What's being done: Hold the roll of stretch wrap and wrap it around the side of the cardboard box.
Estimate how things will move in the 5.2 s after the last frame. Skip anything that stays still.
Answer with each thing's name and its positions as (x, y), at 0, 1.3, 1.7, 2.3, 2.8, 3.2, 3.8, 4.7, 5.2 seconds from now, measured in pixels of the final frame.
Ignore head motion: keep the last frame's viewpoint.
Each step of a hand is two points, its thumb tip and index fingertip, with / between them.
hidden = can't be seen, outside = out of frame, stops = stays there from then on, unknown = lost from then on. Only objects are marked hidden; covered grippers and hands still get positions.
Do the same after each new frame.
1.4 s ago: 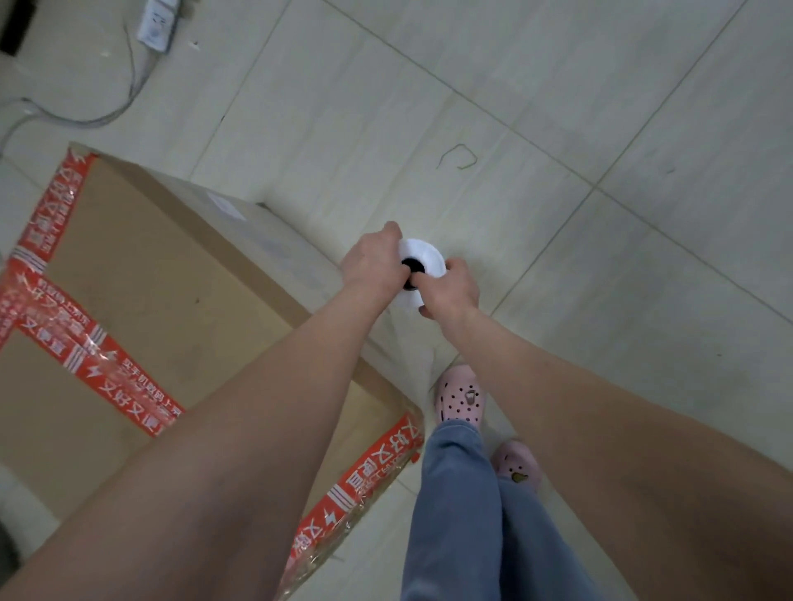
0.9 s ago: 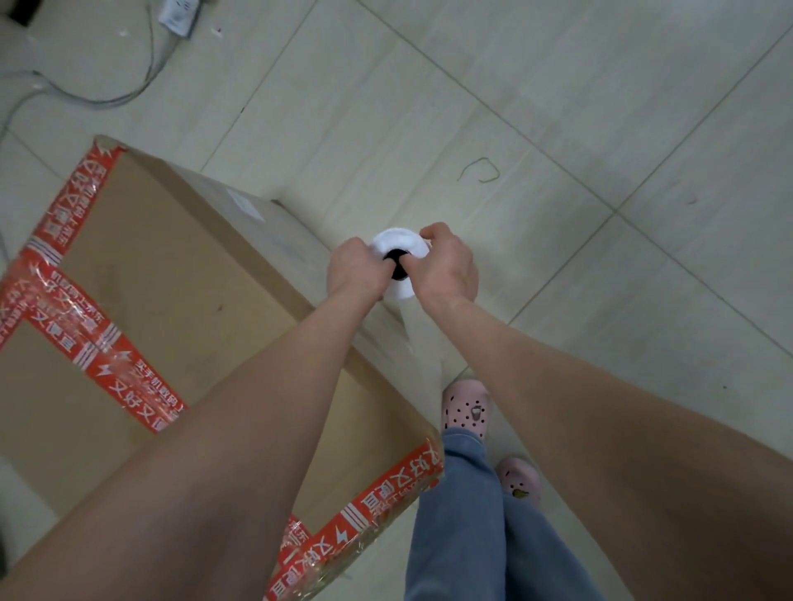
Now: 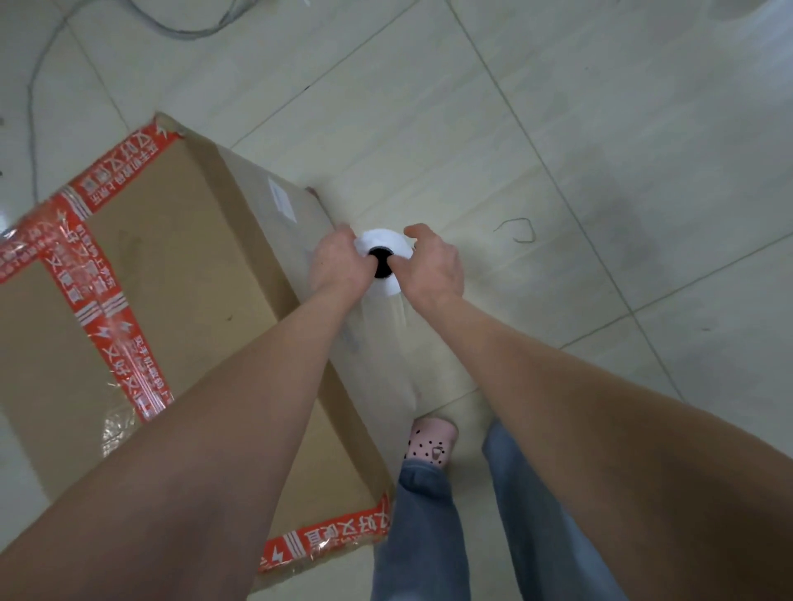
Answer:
roll of clear stretch wrap: (382, 261) (341, 211) (329, 184) (305, 152) (271, 128) (267, 118) (229, 89) (150, 90) (145, 114)
left hand: (367, 252)/(352, 245) (321, 207)/(314, 204) (314, 180)/(298, 175) (284, 147)/(279, 143) (243, 122)/(239, 113) (243, 97)/(248, 92) (208, 83)/(199, 75) (144, 97)/(141, 118) (129, 119)/(131, 123)
right hand: (398, 257)/(404, 230) (354, 195)/(353, 172) (336, 177)/(346, 173) (309, 145)/(319, 140) (267, 130)/(287, 129) (266, 106)/(277, 98) (222, 82)/(250, 84) (150, 75)/(186, 65) (136, 97)/(142, 90)

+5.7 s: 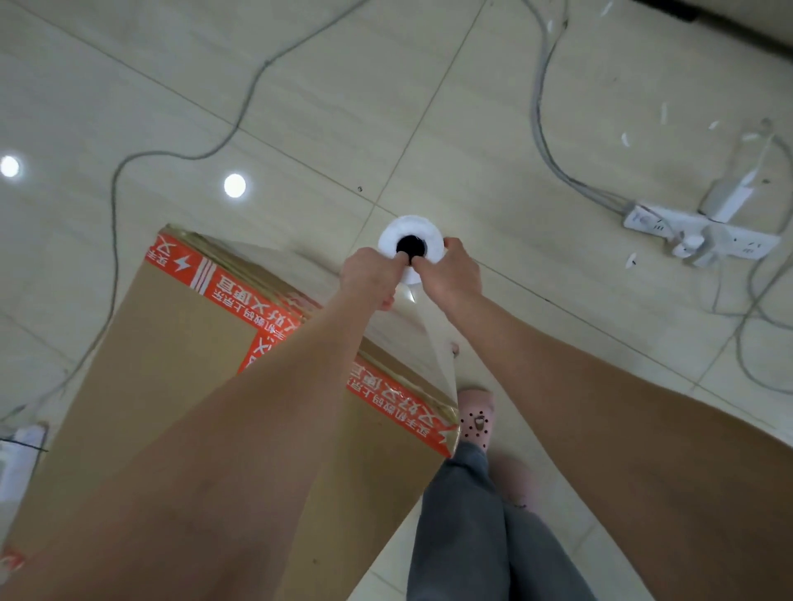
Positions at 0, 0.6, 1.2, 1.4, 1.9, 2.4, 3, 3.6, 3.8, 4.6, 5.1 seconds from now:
roll of clear stretch wrap: (411, 249) (409, 247) (334, 224) (344, 228) (348, 221) (295, 172) (283, 158) (227, 158) (234, 160) (149, 198) (152, 200)
left hand: (404, 253)/(393, 277) (391, 231)/(390, 221) (328, 225)/(316, 243) (333, 228)/(318, 208) (332, 204)/(341, 204) (287, 176)/(286, 193) (256, 149)/(251, 146) (208, 160)/(197, 153) (209, 158)/(207, 152) (139, 206)/(132, 224) (131, 206)/(126, 201)
right hand: (419, 252)/(437, 244) (415, 246)/(420, 230) (338, 211)/(356, 205) (349, 224)/(358, 224) (334, 220)/(351, 218) (295, 163)/(304, 144) (286, 134)/(280, 128) (228, 141)/(229, 130) (232, 142)/(230, 135) (136, 189)/(163, 183) (141, 195)/(158, 185)

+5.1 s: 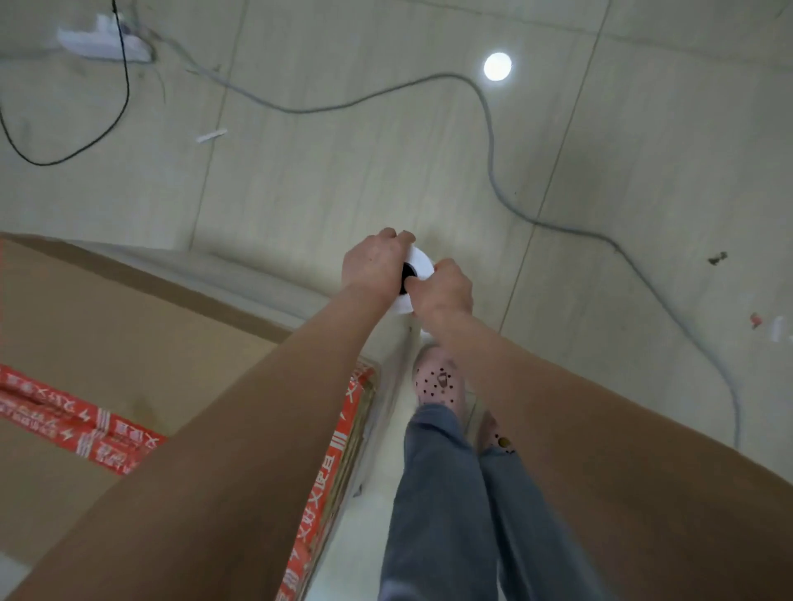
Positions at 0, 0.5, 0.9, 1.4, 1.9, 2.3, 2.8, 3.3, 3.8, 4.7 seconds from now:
roll of clear stretch wrap: (408, 279) (363, 242) (332, 223) (319, 222) (272, 198) (264, 179) (225, 182) (198, 181) (175, 166) (114, 172)
left hand: (394, 262)/(402, 236) (357, 237)/(338, 235) (321, 220)/(305, 219) (305, 209)/(297, 198) (265, 201)/(258, 220) (253, 179)/(247, 169) (216, 185)/(210, 199) (189, 188)/(184, 197) (157, 176)/(157, 175) (109, 181)/(119, 197)
right hand: (409, 277)/(428, 274) (369, 230)/(399, 216) (340, 215)/(350, 210) (324, 206)/(327, 189) (280, 183)/(286, 177) (263, 158)/(261, 163) (219, 169)/(241, 162) (191, 165)/(197, 160) (155, 150)/(159, 130) (98, 161)/(126, 149)

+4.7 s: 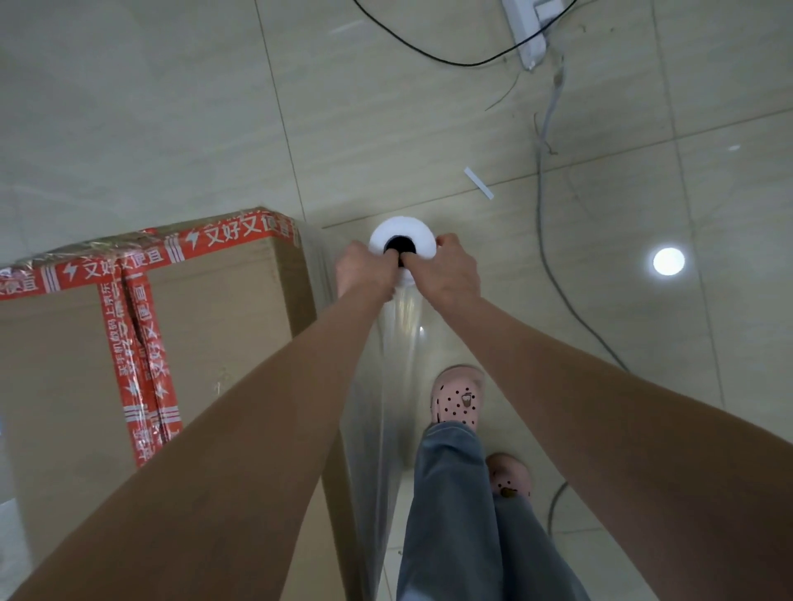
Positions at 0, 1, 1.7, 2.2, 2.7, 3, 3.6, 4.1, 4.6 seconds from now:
roll of clear stretch wrap: (401, 250) (399, 192) (333, 130) (341, 118) (312, 104) (261, 104) (228, 108) (201, 100) (155, 90)
left hand: (389, 249)/(378, 259) (381, 175)/(383, 166) (327, 139)/(320, 160) (315, 114)/(319, 113) (291, 98)/(289, 99) (244, 106)/(237, 111) (212, 108)/(208, 108) (190, 107)/(186, 113) (141, 96)/(138, 110)
right hand: (405, 250)/(430, 242) (414, 183)/(403, 177) (346, 116)/(345, 113) (344, 102)/(348, 91) (315, 92)/(321, 92) (260, 89)/(262, 86) (229, 98)/(235, 92) (192, 78)/(196, 71) (149, 65)/(145, 63)

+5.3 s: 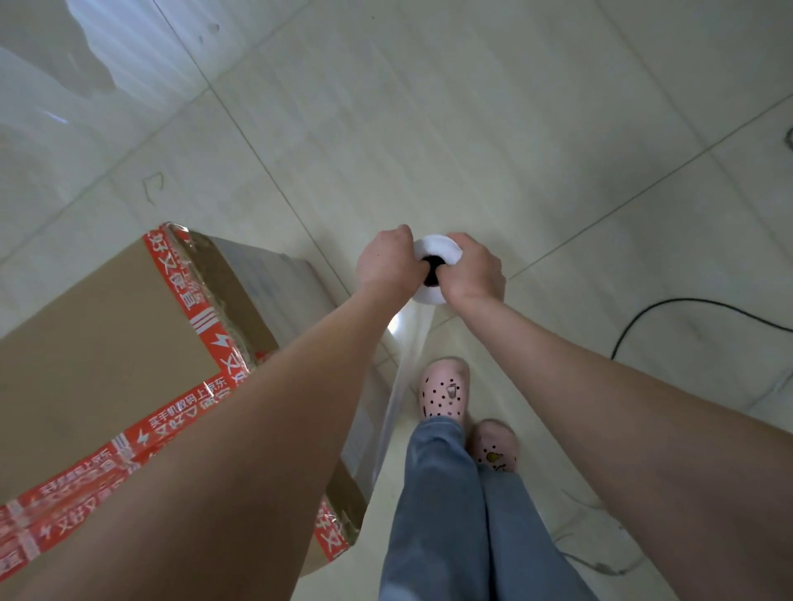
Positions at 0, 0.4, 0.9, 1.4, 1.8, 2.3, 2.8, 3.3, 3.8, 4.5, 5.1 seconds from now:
roll of clear stretch wrap: (432, 269) (381, 220) (369, 204) (336, 173) (298, 166) (304, 160) (244, 148) (158, 172) (159, 190) (101, 190) (100, 175)
left hand: (415, 257)/(405, 249) (374, 223)/(363, 241) (352, 188)/(356, 174) (323, 166)/(307, 171) (283, 162)/(271, 158) (279, 152)/(279, 145) (230, 151)/(222, 165) (146, 179)/(143, 194) (139, 197)/(137, 198) (100, 197)/(108, 216) (80, 188)/(80, 191)
right hand: (450, 262)/(440, 241) (392, 217)/(408, 207) (376, 190)/(366, 185) (340, 164)/(360, 155) (313, 141)/(298, 132) (309, 147)/(305, 139) (238, 139)/(269, 134) (152, 163)/(177, 159) (155, 182)/(171, 175) (89, 172)/(95, 175) (86, 161)/(93, 164)

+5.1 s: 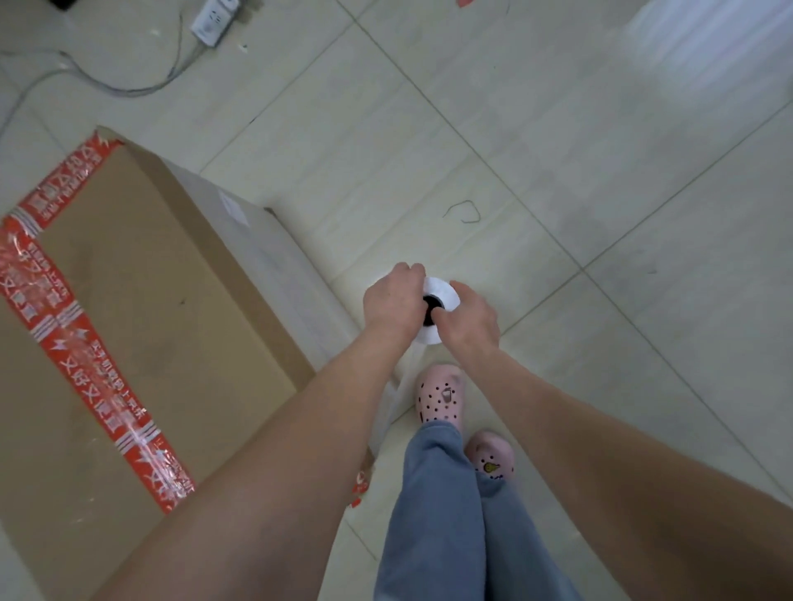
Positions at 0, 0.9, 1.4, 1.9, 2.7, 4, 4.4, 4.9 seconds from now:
roll of clear stretch wrap: (431, 310) (378, 238) (356, 210) (320, 172) (274, 132) (197, 108) (200, 102) (145, 80)
left hand: (413, 293)/(415, 278) (367, 225)/(370, 207) (339, 202)/(334, 204) (301, 170)/(294, 168) (260, 139)/(255, 152) (183, 111)/(177, 112) (178, 100)/(189, 105) (141, 83)/(158, 115)
right hand: (441, 308)/(446, 287) (378, 231)/(395, 222) (366, 193)/(373, 175) (329, 161)/(329, 155) (265, 125)/(295, 118) (189, 97)/(219, 97) (196, 85)/(202, 88) (133, 57)/(147, 52)

